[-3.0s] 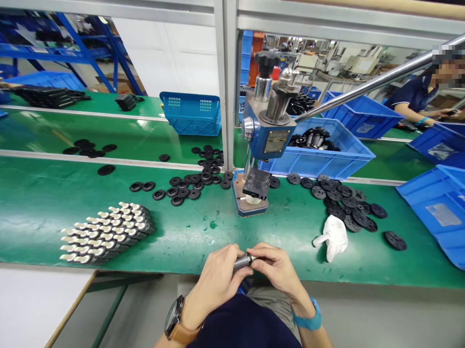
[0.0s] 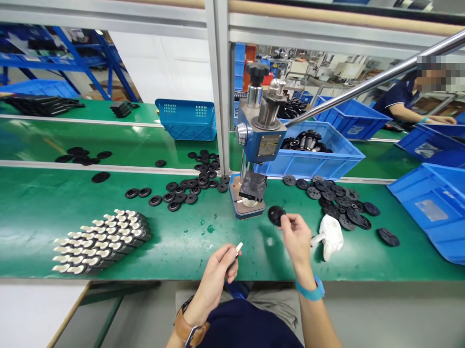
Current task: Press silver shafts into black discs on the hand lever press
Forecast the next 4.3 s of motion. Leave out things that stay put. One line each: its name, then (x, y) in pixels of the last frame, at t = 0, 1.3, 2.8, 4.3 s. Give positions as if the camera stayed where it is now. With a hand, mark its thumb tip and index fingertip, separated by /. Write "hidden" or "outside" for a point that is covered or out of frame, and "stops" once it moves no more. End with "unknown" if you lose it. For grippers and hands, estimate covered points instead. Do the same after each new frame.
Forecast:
silver shaft with white tip: (234, 256) (237, 260) (241, 277) (193, 256)
large black perforated disc: (276, 216) (252, 248) (245, 280) (183, 259)
small black ring disc: (191, 199) (191, 199) (191, 199) (226, 240)
left hand: (237, 247)/(241, 257) (245, 257)/(242, 252) (240, 282)/(240, 286) (210, 252)/(211, 251)
right hand: (282, 214)/(280, 218) (257, 261)/(253, 257) (249, 304)/(241, 256) (231, 230)/(225, 237)

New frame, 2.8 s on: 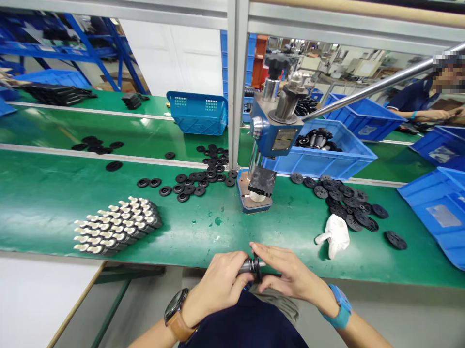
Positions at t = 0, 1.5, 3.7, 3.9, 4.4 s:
silver shaft with white tip: (247, 266) (201, 244) (243, 267) stops
large black perforated disc: (256, 267) (202, 244) (240, 263) (240, 265) (242, 268)
small black ring disc: (200, 191) (234, 231) (247, 263) (247, 265) (247, 268)
left hand: (246, 270)/(246, 274) (218, 241)/(218, 241) (246, 263)/(245, 255) (247, 266)/(244, 252) (253, 266)/(255, 255)
right hand: (256, 291)/(250, 245) (239, 221)/(232, 228) (234, 281)/(246, 254) (235, 283)/(244, 255) (235, 288)/(244, 258)

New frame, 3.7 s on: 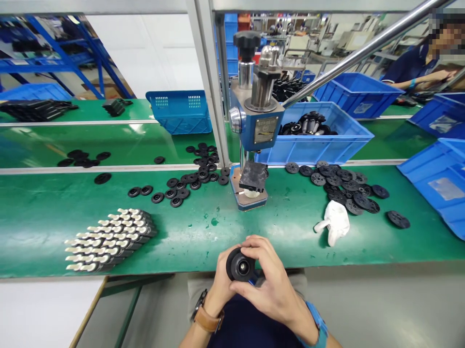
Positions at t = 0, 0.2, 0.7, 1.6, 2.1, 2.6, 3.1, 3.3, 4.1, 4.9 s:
silver shaft with white tip: (242, 268) (242, 270) (243, 271) (244, 273) (245, 274) (245, 274) (244, 274) (244, 274) (246, 265) (254, 274)
large black perforated disc: (238, 265) (238, 267) (240, 270) (241, 271) (241, 272) (242, 272) (242, 273) (242, 272) (247, 261) (263, 273)
small black ring disc: (243, 267) (243, 268) (242, 271) (243, 273) (243, 276) (243, 275) (243, 275) (243, 275) (251, 258) (267, 275)
left hand: (246, 263)/(245, 254) (247, 266)/(244, 252) (252, 266)/(254, 254) (251, 267)/(254, 254) (254, 273)/(254, 256) (253, 271)/(254, 256) (254, 270)/(255, 260) (254, 270)/(256, 259) (251, 268)/(250, 260) (252, 278)/(252, 278)
right hand: (233, 285)/(241, 257) (233, 287)/(239, 258) (234, 292)/(239, 261) (235, 292)/(240, 261) (235, 294)/(241, 261) (234, 295)/(240, 261) (234, 297)/(240, 263) (234, 298)/(240, 263) (269, 269)/(259, 233) (271, 253)/(240, 247)

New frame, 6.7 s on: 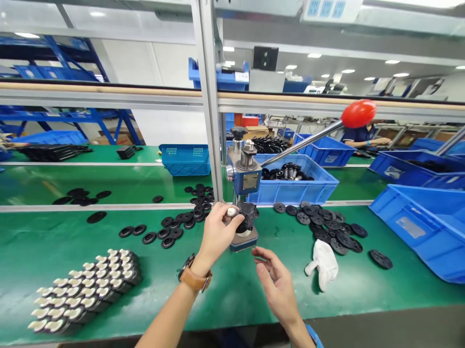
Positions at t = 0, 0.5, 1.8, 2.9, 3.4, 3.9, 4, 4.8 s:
silver shaft with white tip: (235, 216) (244, 207) (242, 209) (288, 179) hidden hidden hidden hidden
large black perforated disc: (244, 221) (248, 215) (248, 216) (295, 182) hidden hidden hidden hidden
small black ring disc: (246, 224) (249, 219) (250, 220) (297, 184) hidden hidden hidden hidden
steel press lever with red knob: (312, 138) (312, 138) (314, 188) (308, 137) stops
silver shaft with white tip: hidden hidden hidden hidden (125, 283) (138, 285) (140, 288) (248, 286)
left hand: (240, 216)/(240, 214) (250, 204)/(248, 206) (247, 211)/(246, 208) (232, 264)/(240, 268) (135, 276)/(133, 271) (145, 282)/(146, 287) (148, 285)/(149, 291) (248, 290)/(249, 281)
right hand: (260, 263)/(256, 250) (352, 148)/(363, 122) (360, 220)/(335, 201) (306, 173)/(299, 182) (297, 230)/(294, 230) (274, 289)/(267, 289) (266, 289)/(260, 290) (242, 295)/(248, 266)

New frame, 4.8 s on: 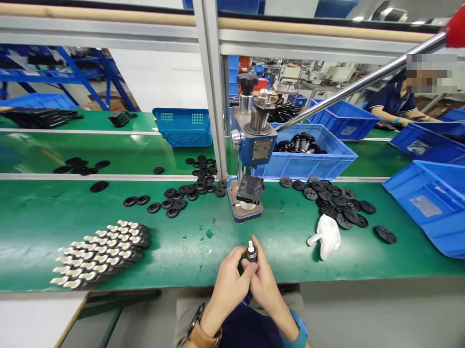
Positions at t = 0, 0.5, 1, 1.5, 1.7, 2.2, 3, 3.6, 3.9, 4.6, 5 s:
silver shaft with white tip: (251, 254) (241, 263) (239, 267) (236, 262) (240, 259) (246, 261) (246, 269) (245, 267) (244, 267) (244, 266) (248, 264)
cluster of white-tipped shafts: (102, 253) (102, 253) (106, 252) (115, 231) stops
left hand: (251, 258)/(252, 250) (243, 267)/(243, 263) (92, 268)/(47, 283) (103, 239)/(66, 246) (178, 244)/(180, 239) (246, 267)/(246, 262) (248, 274)/(246, 273) (247, 271)/(247, 271) (246, 271)/(246, 273) (247, 261)/(244, 276) (246, 255)/(246, 278)
right hand: (245, 261)/(251, 236) (243, 262)/(238, 248) (247, 257)/(239, 256) (245, 256)/(236, 250) (251, 256)/(240, 248) (261, 266)/(254, 245) (255, 274)/(252, 264) (252, 274)/(247, 267) (253, 274)/(248, 266) (250, 268)/(246, 262) (250, 267)/(250, 262)

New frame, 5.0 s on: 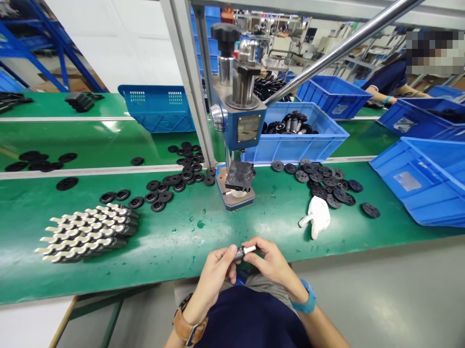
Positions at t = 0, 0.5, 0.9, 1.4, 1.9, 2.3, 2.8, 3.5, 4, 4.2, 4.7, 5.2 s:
silver shaft with white tip: (240, 254) (244, 260) (239, 259) (216, 229) (219, 208) (226, 212) stops
large black perforated disc: (302, 176) (302, 176) (300, 175) (294, 188) (271, 229) (261, 233) (241, 241) (238, 246) (238, 245) (235, 246) (232, 237) (228, 240)
white cloth glove: (318, 216) (318, 216) (318, 216) (318, 216) (318, 216) (318, 216) (318, 216) (242, 234) (251, 231) (250, 230) (228, 245) (228, 250)
left hand: (237, 244)/(240, 266) (241, 253)/(247, 266) (235, 253)/(244, 258) (220, 225)/(218, 226) (221, 207)/(216, 209) (237, 224)/(234, 223) (234, 229)/(251, 231) (232, 229)/(245, 234) (227, 231)/(244, 244) (226, 232)/(243, 242) (223, 227)/(240, 232) (217, 227)/(235, 232)
right hand: (243, 255)/(242, 250) (268, 228)/(264, 221) (295, 175)/(299, 171) (287, 193)/(297, 183) (263, 236)/(269, 213) (253, 247)/(260, 216) (293, 217)/(300, 206) (243, 230)/(242, 234) (249, 233)/(245, 235) (248, 230)/(245, 234) (231, 252)/(221, 241) (236, 258)/(222, 246)

